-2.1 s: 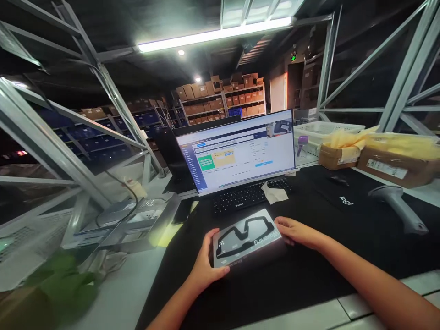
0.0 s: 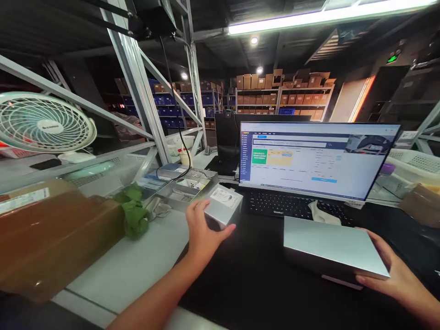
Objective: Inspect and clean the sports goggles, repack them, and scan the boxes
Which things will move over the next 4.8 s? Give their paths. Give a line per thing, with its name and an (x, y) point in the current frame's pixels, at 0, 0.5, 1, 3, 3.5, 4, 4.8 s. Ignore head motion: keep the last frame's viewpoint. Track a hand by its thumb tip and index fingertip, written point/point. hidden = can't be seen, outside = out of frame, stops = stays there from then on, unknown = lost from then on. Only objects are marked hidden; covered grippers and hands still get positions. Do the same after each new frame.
silver box sleeve with goggles print: (223, 209) (231, 207) (240, 208) stops
silver inner box tray: (331, 252) (317, 264) (311, 318) (334, 302) stops
frosted plastic bag with white insert: hidden hidden (311, 293) (299, 228) (287, 234) (295, 218) (312, 266)
left hand: (229, 222)/(211, 201) (227, 218)/(218, 207) (259, 299)/(254, 237) (301, 233)/(287, 221) (290, 252)/(276, 227) (270, 245)/(259, 241) (240, 259)/(245, 266)
right hand: (355, 269)/(358, 232) (351, 298)/(353, 269) outside (302, 226)/(285, 236) (310, 195)/(306, 200) (341, 174)/(337, 182) (399, 318)/(405, 328)

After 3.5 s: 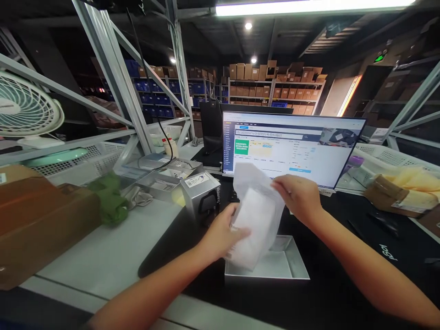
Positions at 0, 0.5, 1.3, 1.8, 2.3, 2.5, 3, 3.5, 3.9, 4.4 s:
silver inner box tray: (268, 261) (268, 261) (268, 261) (268, 261) (268, 261) (268, 261) (268, 261) (276, 282) (288, 258) (296, 256)
frosted plastic bag with white insert: (254, 216) (261, 201) (267, 240) (269, 216) (233, 208) (215, 229) (210, 249) (218, 248) (229, 241) (225, 238)
left hand: (254, 231)/(247, 211) (237, 225)/(229, 224) (206, 238)/(211, 244) (225, 237)/(220, 238) (184, 223)/(179, 239) (170, 229)/(161, 249) (189, 265)/(182, 261) (204, 263)/(201, 239) (215, 263)/(215, 242) (257, 270)/(260, 278)
right hand: (276, 181)/(273, 186) (300, 162)/(298, 169) (322, 273)/(328, 281) (307, 201)/(302, 206) (265, 163)/(267, 174) (248, 164)/(254, 174) (230, 197)/(230, 195) (277, 252)/(276, 260) (297, 241)/(284, 232) (301, 235)/(296, 236)

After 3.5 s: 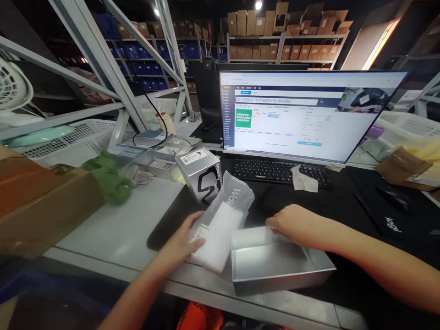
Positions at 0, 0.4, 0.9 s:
silver inner box tray: (278, 260) (292, 235) (303, 238)
frosted plastic bag with white insert: (220, 223) (231, 217) (226, 214)
left hand: (206, 237)/(203, 214) (218, 236)/(217, 217) (259, 243)/(262, 250)
right hand: (279, 227)/(278, 234) (300, 216)/(288, 208) (307, 212)/(301, 212)

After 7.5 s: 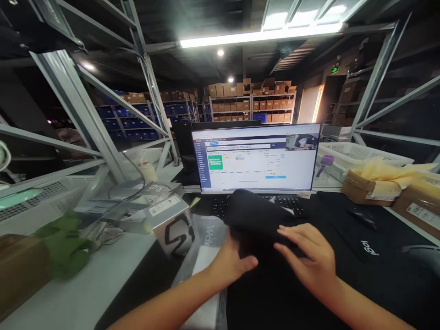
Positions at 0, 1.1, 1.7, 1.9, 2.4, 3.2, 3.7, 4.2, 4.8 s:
black zippered goggles case: (260, 223) (224, 215) (265, 252) (267, 276) (226, 225) (230, 272) (244, 280) (252, 288) (256, 286)
grey drawstring pouch: hidden hidden hidden hidden (240, 223) (237, 271) (271, 224) (302, 254) (304, 251)
left hand: (259, 264)/(253, 221) (206, 204)/(216, 205) (264, 276)/(249, 221) (267, 306)/(271, 242) (233, 237)/(237, 228) (248, 310)/(248, 297) (249, 301)/(254, 295) (248, 309)/(243, 306) (255, 313)/(254, 297)
right hand: (279, 242)/(278, 234) (232, 252)/(243, 268) (291, 232)/(299, 256) (279, 223)/(285, 245) (266, 248)/(254, 225) (268, 277)/(248, 263) (274, 219)/(274, 207) (306, 244)/(295, 242) (267, 269)/(265, 273)

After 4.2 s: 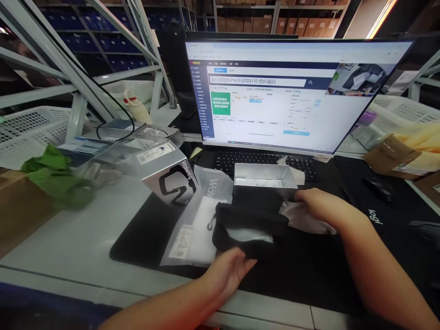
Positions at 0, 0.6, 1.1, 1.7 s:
grey drawstring pouch: (306, 217) (318, 221) stops
white cleaning cloth: (247, 236) (251, 226) (305, 187) (332, 200)
left hand: (246, 256)/(241, 255) (253, 261)/(253, 249) (254, 257)/(251, 249) (253, 260)/(254, 245)
right hand: (312, 208)/(300, 205) (269, 227)/(265, 229) (316, 192)/(317, 191) (282, 230)/(274, 237)

